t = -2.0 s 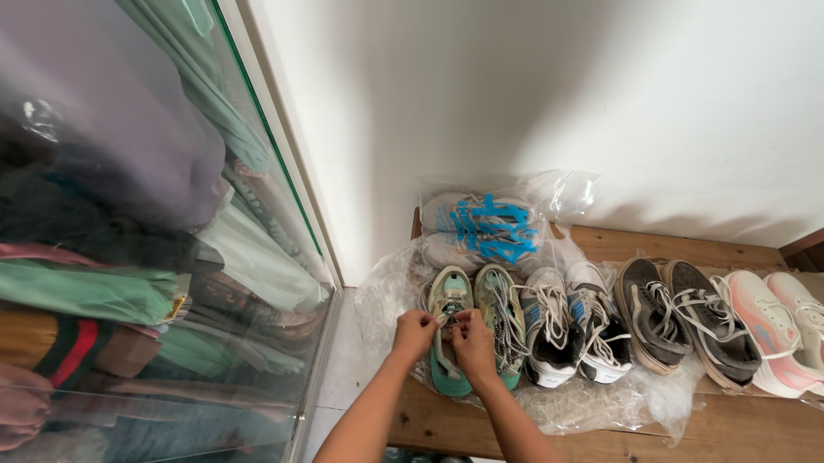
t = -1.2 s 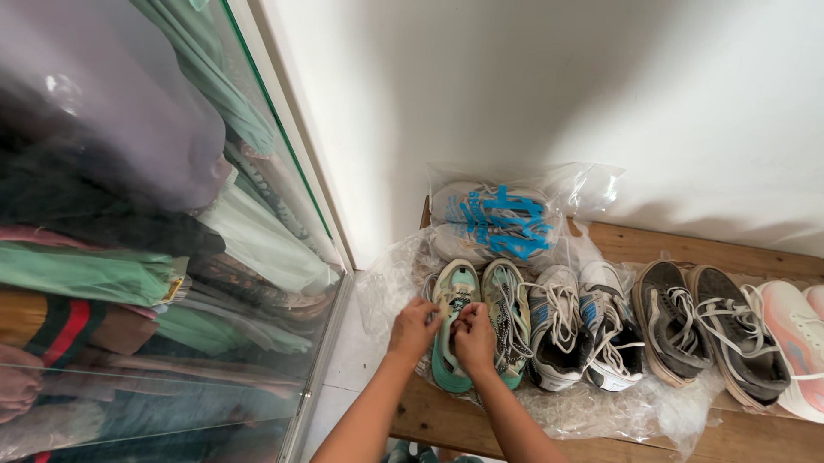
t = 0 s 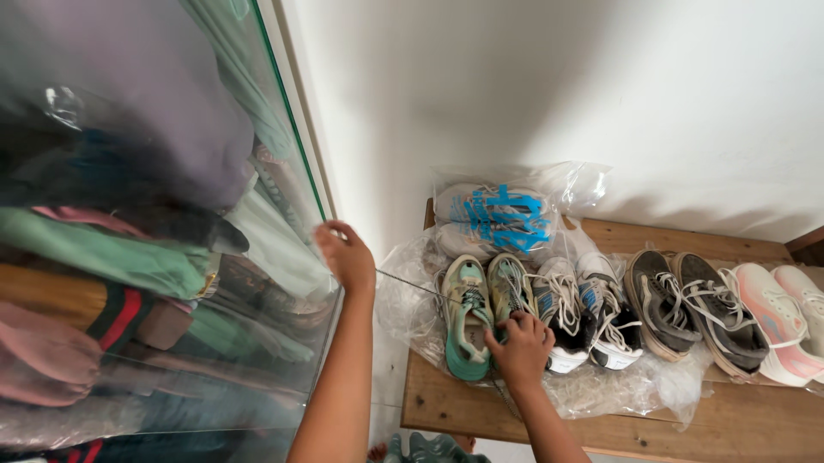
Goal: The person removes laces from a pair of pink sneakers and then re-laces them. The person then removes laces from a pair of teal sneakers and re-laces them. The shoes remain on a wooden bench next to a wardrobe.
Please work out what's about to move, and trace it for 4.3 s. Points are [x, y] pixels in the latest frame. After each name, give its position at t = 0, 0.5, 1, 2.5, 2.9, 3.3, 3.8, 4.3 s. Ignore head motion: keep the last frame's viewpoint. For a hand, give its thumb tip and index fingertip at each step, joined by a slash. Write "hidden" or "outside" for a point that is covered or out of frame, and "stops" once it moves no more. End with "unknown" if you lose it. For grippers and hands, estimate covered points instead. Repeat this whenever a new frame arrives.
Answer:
teal and beige sneaker: [466, 316] [465, 311] [468, 313] [468, 313] [468, 313] [470, 306] [472, 300] [473, 299]
dark speckled shoelace: [431, 292] [467, 296] [469, 296] [476, 288] [486, 300] stops
left hand: [347, 225]/[345, 226] [449, 302]/[450, 287] [437, 308]/[435, 302] [468, 211]/[472, 220] [482, 285]/[484, 286] [487, 313]/[484, 315] [489, 308]/[484, 312] [489, 304]/[486, 306]
right hand: [487, 329]/[499, 328] [512, 300]/[512, 308] [528, 288]/[530, 298] [491, 304]/[495, 300] [493, 307]/[494, 305] stops

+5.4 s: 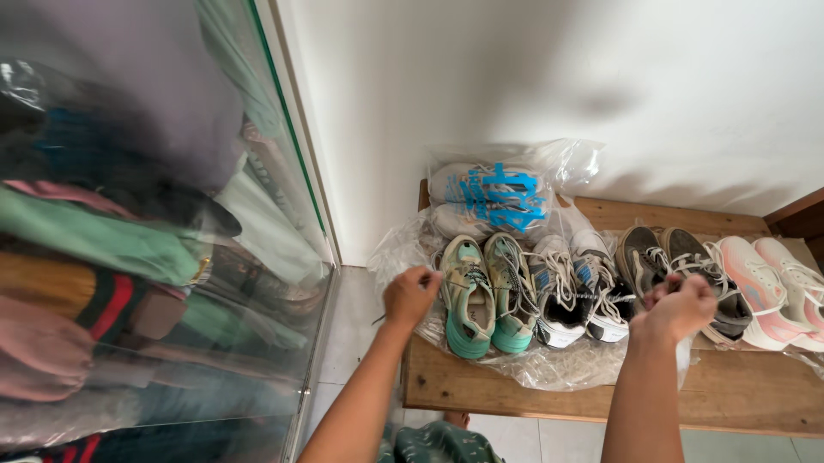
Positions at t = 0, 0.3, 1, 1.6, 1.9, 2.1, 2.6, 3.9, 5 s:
plain gray shoelace: hidden hidden hidden hidden [437, 271] [434, 264] [505, 129] [497, 238] [478, 244]
left hand: [445, 278]/[441, 282] [508, 347]/[499, 344] [464, 293]/[459, 281] [443, 272]/[437, 264] [443, 273]/[432, 267] [432, 250]/[428, 252] [493, 116]/[489, 122] [471, 240]/[467, 244] [479, 240]/[467, 231]
right hand: [684, 272]/[679, 277] [558, 303]/[563, 295] [480, 291]/[477, 279] [497, 262]/[490, 258] [494, 258]/[487, 256] [501, 248]/[493, 244] [533, 149]/[522, 154] [523, 239]/[522, 242] [485, 250]/[477, 247]

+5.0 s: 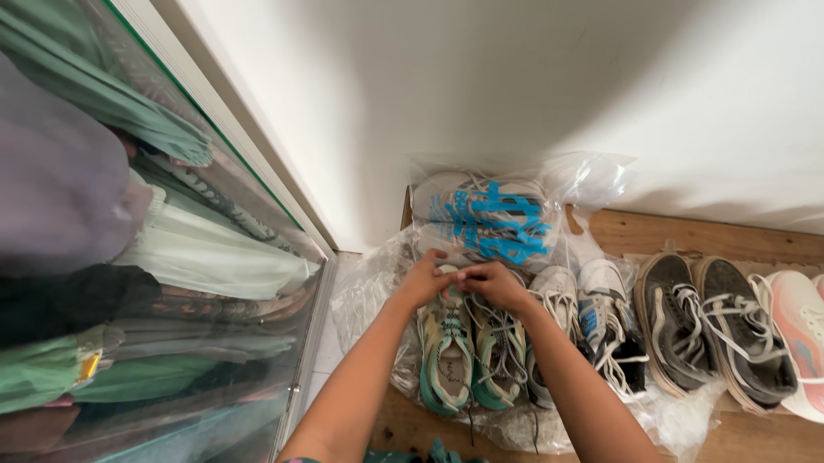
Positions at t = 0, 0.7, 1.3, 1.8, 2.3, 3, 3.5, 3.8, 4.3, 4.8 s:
plain gray shoelace: [456, 278] [450, 279] [449, 277] [449, 276] [447, 276] [445, 280] [448, 272] [438, 278] [377, 243] [428, 332]
left hand: [455, 275]/[445, 259] [443, 285]/[440, 275] [441, 280]/[440, 276] [442, 280]/[442, 276] [441, 280]/[440, 276] [435, 283]/[430, 277] [438, 270]/[435, 265] [428, 273]/[424, 270] [201, 90]/[227, 61] [252, 12]/outside
right hand: [462, 286]/[455, 280] [461, 289]/[463, 284] [458, 283]/[459, 278] [458, 278]/[457, 276] [453, 279]/[454, 276] [457, 285]/[458, 267] [461, 304]/[472, 263] [446, 313]/[456, 273] [480, 297]/[507, 264] [585, 214]/[571, 204]

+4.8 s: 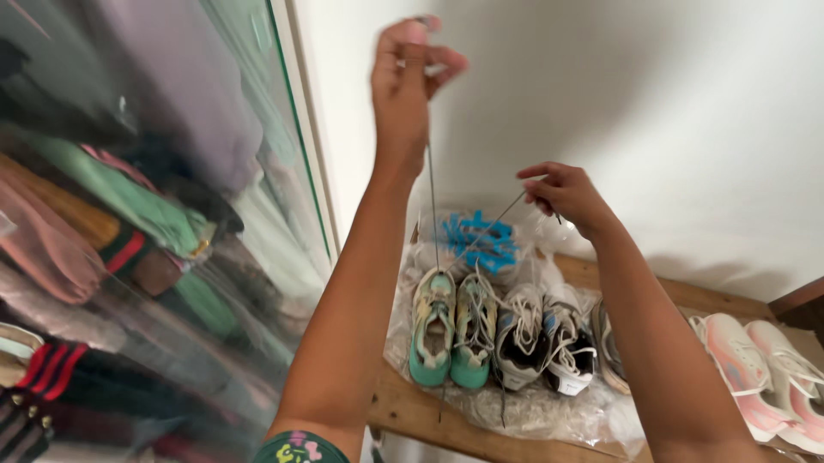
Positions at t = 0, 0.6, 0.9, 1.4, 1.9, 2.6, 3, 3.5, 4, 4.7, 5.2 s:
plain gray shoelace: [435, 231] [440, 223] [441, 213] [467, 173] [491, 178] [458, 270] [450, 278] [467, 285] [436, 275] [447, 285] [450, 286]
left hand: [412, 42]/[426, 36] [434, 110]/[427, 117] [444, 97]/[440, 97] [484, 67]/[481, 21] [588, 249]/[596, 238] [427, 289]/[426, 290] [435, 280]/[432, 282] [452, 291]/[447, 285] [401, 283]/[393, 278] [455, 298]/[452, 294] [455, 297]/[452, 294]
right hand: [530, 192]/[523, 190] [538, 150]/[531, 152] [517, 111]/[510, 110] [510, 56]/[534, 36] [530, 99]/[534, 95] [463, 231]/[457, 231] [450, 257]/[449, 255] [472, 269]/[472, 270] [464, 277]/[459, 276] [456, 281]/[455, 283] [457, 284]/[456, 289]

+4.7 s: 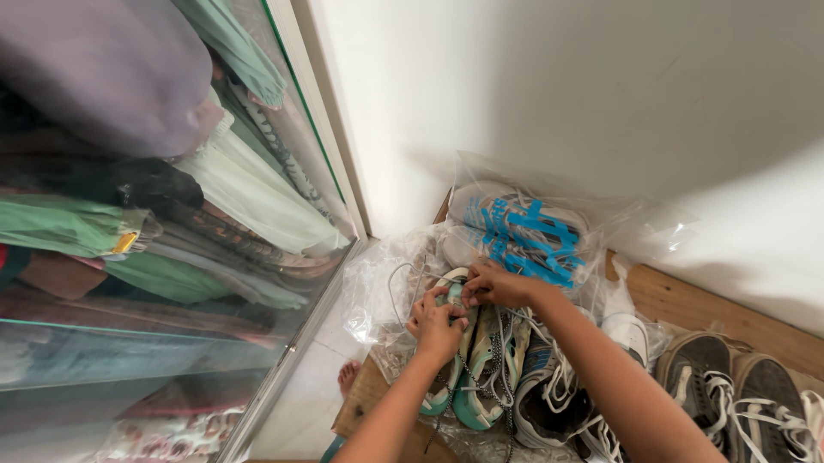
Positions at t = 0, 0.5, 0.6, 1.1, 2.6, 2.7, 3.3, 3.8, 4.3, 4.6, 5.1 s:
plain gray shoelace: [458, 306] [462, 307] [462, 309] [465, 316] [492, 323] [487, 319] [446, 279] [401, 230] [453, 314] stops
left hand: [465, 326]/[463, 318] [465, 324]/[462, 318] [465, 324]/[462, 317] [469, 324]/[466, 320] [449, 335]/[445, 318] [427, 340]/[430, 313] [402, 240]/[415, 249] [291, 77]/[336, 91] [439, 307]/[452, 300] [443, 313]/[450, 296] [449, 310]/[443, 292]
right hand: [470, 306]/[468, 307] [471, 310]/[468, 313] [470, 311]/[469, 312] [474, 327]/[484, 322] [568, 289]/[565, 302] [527, 303]/[532, 307] [452, 322]/[459, 322] [493, 312]/[486, 308] [462, 327]/[468, 325] [456, 329]/[460, 324] [458, 329]/[460, 322]

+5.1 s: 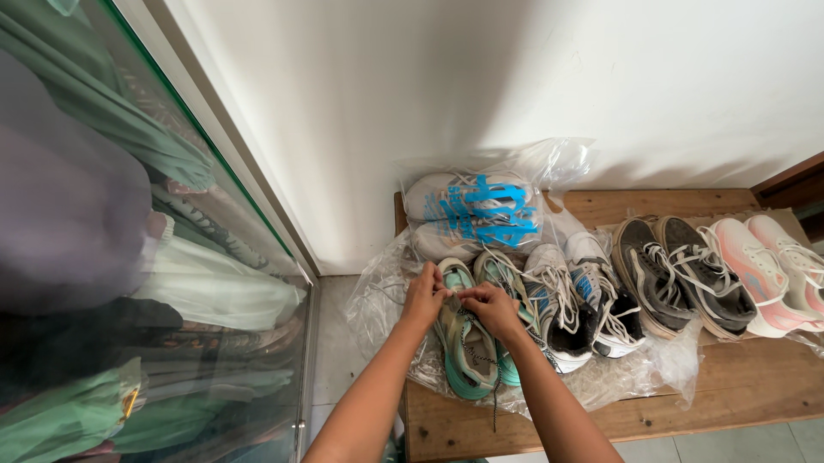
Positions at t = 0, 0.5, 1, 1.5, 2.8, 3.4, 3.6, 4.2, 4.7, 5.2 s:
plain gray shoelace: [452, 292] [451, 296] [453, 292] [470, 288] [467, 286] [469, 293] [476, 274] [472, 313] [464, 315] [515, 301]
left hand: [449, 290]/[437, 277] [451, 297]/[448, 282] [449, 294]/[447, 271] [454, 288]/[425, 256] [463, 284]/[464, 302] [460, 300]/[438, 304] [477, 261]/[468, 277] [479, 320]/[480, 343] [457, 320]/[450, 335] [526, 259]/[504, 283]
right hand: [463, 302]/[461, 297] [459, 306]/[461, 298] [457, 306]/[460, 299] [478, 280]/[478, 281] [470, 281]/[471, 277] [489, 279]/[483, 275] [484, 279]/[482, 278] [432, 295]/[434, 255] [454, 281]/[466, 268] [494, 312]/[484, 281]

